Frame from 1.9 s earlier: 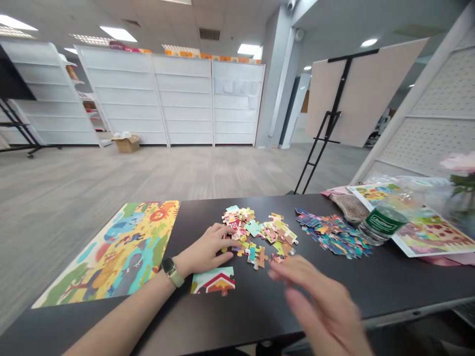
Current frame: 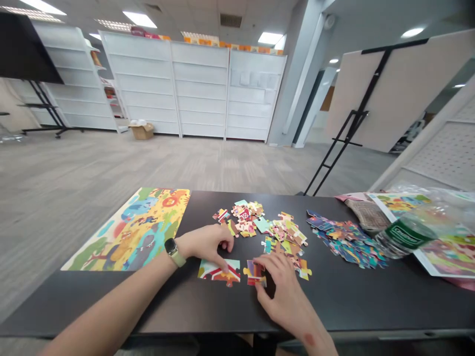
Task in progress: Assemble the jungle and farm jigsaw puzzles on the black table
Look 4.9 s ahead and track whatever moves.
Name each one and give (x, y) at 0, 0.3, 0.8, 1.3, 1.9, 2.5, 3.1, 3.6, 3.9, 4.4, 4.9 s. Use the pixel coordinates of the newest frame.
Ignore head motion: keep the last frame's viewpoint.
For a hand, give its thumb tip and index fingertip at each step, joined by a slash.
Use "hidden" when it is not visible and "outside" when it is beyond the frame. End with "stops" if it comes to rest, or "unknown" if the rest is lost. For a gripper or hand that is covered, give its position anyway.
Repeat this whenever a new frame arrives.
sky and barn roof corner puzzle piece: (209, 270) (219, 264) (223, 266) (222, 263) (223, 263) (213, 272) stops
barn roof peak puzzle piece: (230, 271) (237, 258) (240, 257) (241, 258) (241, 260) (233, 265) (233, 265) (233, 265) (232, 270) (231, 279) (231, 281)
purple and orange puzzle piece with red edge: (255, 273) (256, 285) (230, 283) (227, 285) (226, 284) (268, 264) (270, 253) stops
teal and yellow puzzle piece with red stripe: (221, 216) (221, 216) (221, 216) (221, 216) (221, 216) (224, 217) (213, 222) (242, 254) (265, 270) (254, 279) (250, 284)
left hand: (230, 273)/(229, 255) (237, 258)/(229, 250) (240, 257)/(232, 250) (232, 255)/(231, 250) (230, 266)/(235, 253) (225, 227)/(226, 226) (211, 224)/(217, 217) (241, 245)/(234, 239) (244, 273)/(239, 267) (230, 286)/(232, 268) (230, 289)/(233, 270)
right hand: (263, 281)/(253, 264) (253, 292)/(253, 268) (223, 289)/(227, 283) (248, 291)/(240, 280) (241, 292)/(233, 291) (277, 281)/(274, 272) (278, 280)/(274, 276) (267, 281)/(266, 265) (269, 270)/(270, 263) (258, 276)/(251, 270) (254, 293)/(247, 282)

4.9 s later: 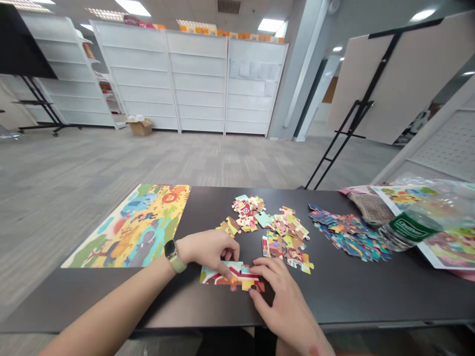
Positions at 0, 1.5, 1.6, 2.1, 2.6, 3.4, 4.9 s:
barn roof peak puzzle piece: (232, 275) (235, 266) (233, 266) (215, 264) stops
teal and yellow puzzle piece with red stripe: (252, 278) (235, 293) (235, 295) (243, 262) stops
red barn window puzzle piece: (246, 210) (246, 210) (246, 210) (246, 210) (234, 211) (216, 213) hidden
left hand: (232, 283)/(234, 265) (230, 270)/(231, 259) (227, 270)/(228, 258) (218, 263)/(211, 253) (216, 266)/(211, 250) (217, 216)/(216, 214) (225, 218)/(223, 221)
right hand: (256, 287)/(248, 276) (250, 307)/(240, 304) (253, 306)/(242, 303) (259, 238)/(246, 228) (249, 224)/(237, 209) (262, 216)/(259, 218) (251, 202)/(247, 198)

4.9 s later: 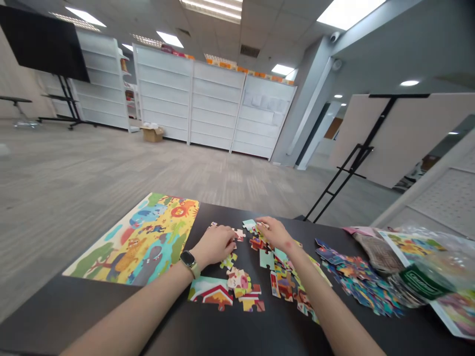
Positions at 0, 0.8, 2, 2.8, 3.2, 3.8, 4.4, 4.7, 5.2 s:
barn roof peak puzzle piece: (221, 294) (221, 294) (221, 294) (221, 294) (221, 294) (232, 308) (235, 317) (237, 312) (237, 312)
sky and sloping red roof puzzle piece: hidden hidden hidden hidden (261, 299) (259, 317) (264, 312) (266, 305) (266, 305)
pink and cream puzzle piece: (238, 280) (238, 280) (238, 280) (249, 261) (248, 259) (248, 259) (248, 259) (248, 259) hidden
left hand: (234, 243)/(231, 246) (234, 244)/(231, 245) (234, 245)/(233, 245) (246, 272)/(245, 263) (233, 301)/(244, 264) (236, 303)/(239, 278) (242, 312)/(238, 293) (248, 288)/(240, 276) (248, 280)/(258, 267)
right hand: (259, 229)/(255, 224) (248, 219)/(244, 215) (294, 275)/(286, 258) (300, 253)/(297, 253) (252, 284)/(245, 282) (253, 311)/(248, 311) (262, 327)/(246, 316) (288, 316)/(273, 290) (287, 308)/(277, 294)

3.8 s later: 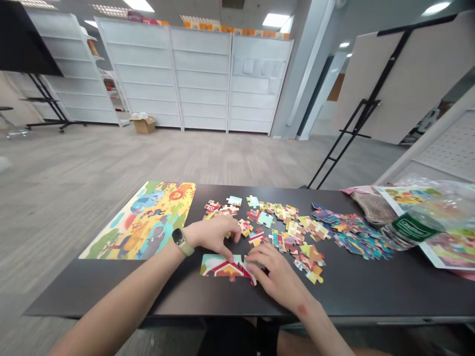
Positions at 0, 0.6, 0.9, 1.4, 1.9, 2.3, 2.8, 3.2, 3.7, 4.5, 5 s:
barn roof peak puzzle piece: (232, 267) (235, 274) (237, 270) (237, 270) (237, 270) (237, 270) (235, 270) (235, 268) (235, 254) stops
teal and yellow puzzle piece with red stripe: (257, 237) (257, 237) (257, 237) (257, 237) (258, 238) (253, 268) (237, 288) (236, 287) (236, 272) stops
sky and sloping red roof puzzle piece: (251, 270) (256, 264) (256, 255) stops
red barn window puzzle piece: (212, 207) (212, 207) (212, 207) (212, 207) (212, 207) (212, 207) (212, 207) (212, 207) (210, 202) (227, 211) (264, 266)
left hand: (235, 263)/(236, 244) (241, 269)/(237, 256) (244, 250)/(237, 242) (245, 244)/(255, 233) (233, 225)/(238, 225) (239, 241)/(240, 238) (240, 264)/(241, 251) (240, 261)/(242, 249) (208, 209)/(210, 209) (228, 210)/(229, 203) (258, 286)/(269, 252)
right hand: (250, 268)/(246, 268) (258, 278)/(244, 272) (281, 268)/(268, 249) (281, 262)/(272, 253) (268, 243)/(254, 228) (258, 259)/(253, 249) (255, 292)/(246, 291) (251, 301)/(241, 298) (252, 289)/(240, 272) (254, 290)/(243, 268) (275, 265)/(268, 249)

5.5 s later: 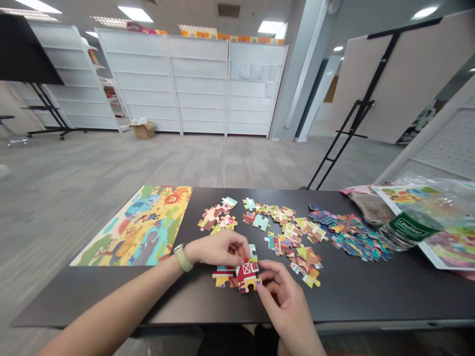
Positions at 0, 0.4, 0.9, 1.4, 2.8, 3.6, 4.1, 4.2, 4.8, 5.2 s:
red barn window puzzle piece: (248, 273) (244, 273) (219, 285) (207, 274) (207, 269) stops
orange barn door puzzle piece: (249, 218) (249, 218) (249, 218) (249, 218) (250, 224) (236, 295) (227, 297) (226, 297) (229, 290) (229, 290)
left hand: (245, 268)/(247, 264) (233, 249)/(243, 249) (234, 258)/(242, 253) (235, 258)/(243, 253) (229, 225)/(233, 228) (235, 256)/(240, 248) (235, 256)/(241, 248) (235, 256)/(241, 248) (216, 213)/(218, 216) (216, 219)/(220, 209)
right hand: (260, 283)/(257, 270) (255, 287)/(244, 278) (233, 297)/(221, 286) (219, 287)/(210, 282) (250, 228)/(248, 219) (244, 320)/(228, 315) (243, 317)/(231, 307) (241, 316)/(229, 308) (276, 290)/(264, 281) (303, 268)/(297, 264)

